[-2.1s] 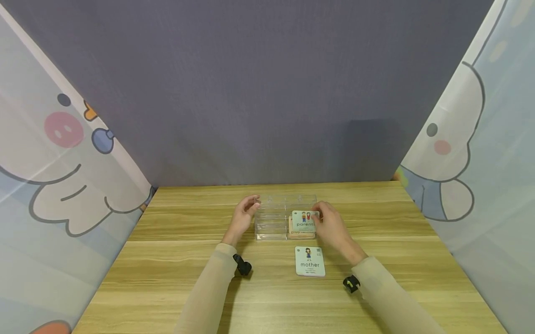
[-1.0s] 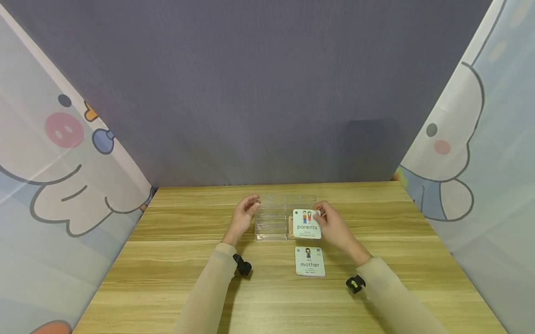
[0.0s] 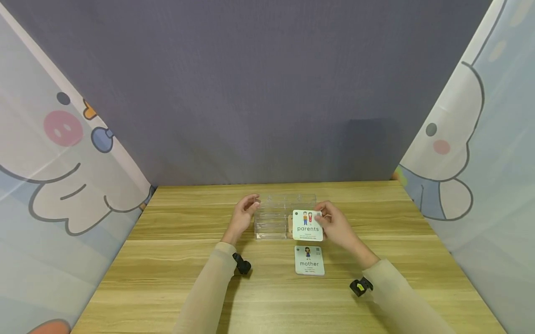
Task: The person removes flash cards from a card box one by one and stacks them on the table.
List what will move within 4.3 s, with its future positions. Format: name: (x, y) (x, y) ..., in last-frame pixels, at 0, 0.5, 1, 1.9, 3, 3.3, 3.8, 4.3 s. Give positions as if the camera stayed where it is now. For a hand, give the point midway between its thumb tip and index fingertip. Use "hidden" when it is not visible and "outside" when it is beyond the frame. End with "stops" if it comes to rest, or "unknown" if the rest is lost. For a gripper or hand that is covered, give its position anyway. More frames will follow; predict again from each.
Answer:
pale green "parents" flash card: (308, 225) (309, 227) (308, 232) (309, 239) (310, 243) (309, 245) (310, 247) (309, 251)
right hand: (316, 217) (318, 219) (318, 224) (317, 231) (318, 234) (317, 236) (318, 239) (317, 243)

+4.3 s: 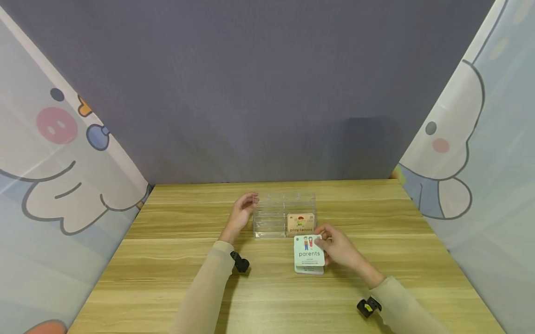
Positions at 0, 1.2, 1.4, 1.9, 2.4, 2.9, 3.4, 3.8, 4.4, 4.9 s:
right hand: (316, 243) (316, 250) (315, 251) (315, 253) (315, 255) (317, 249) (316, 239) (315, 233) (315, 224) (314, 221)

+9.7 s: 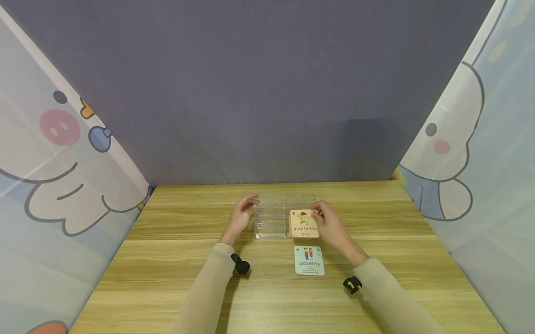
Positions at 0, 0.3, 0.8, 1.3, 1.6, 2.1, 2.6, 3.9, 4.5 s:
peach "play tennis" flash card: (304, 224) (304, 223) (306, 224) (306, 226) (306, 228) (307, 232) (308, 237) (310, 248) (310, 252)
right hand: (313, 214) (313, 214) (315, 215) (314, 216) (315, 218) (316, 223) (316, 228) (318, 240) (317, 243)

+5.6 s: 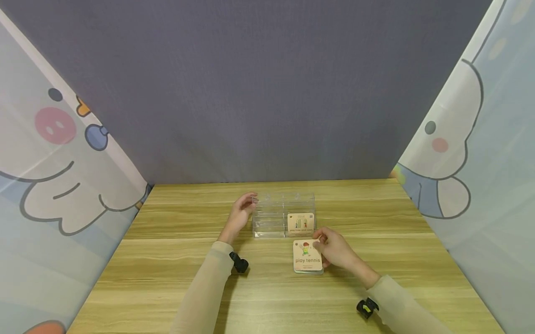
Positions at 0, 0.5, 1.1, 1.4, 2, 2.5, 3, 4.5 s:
right hand: (315, 247) (315, 250) (316, 250) (315, 252) (316, 253) (316, 253) (318, 243) (312, 222)

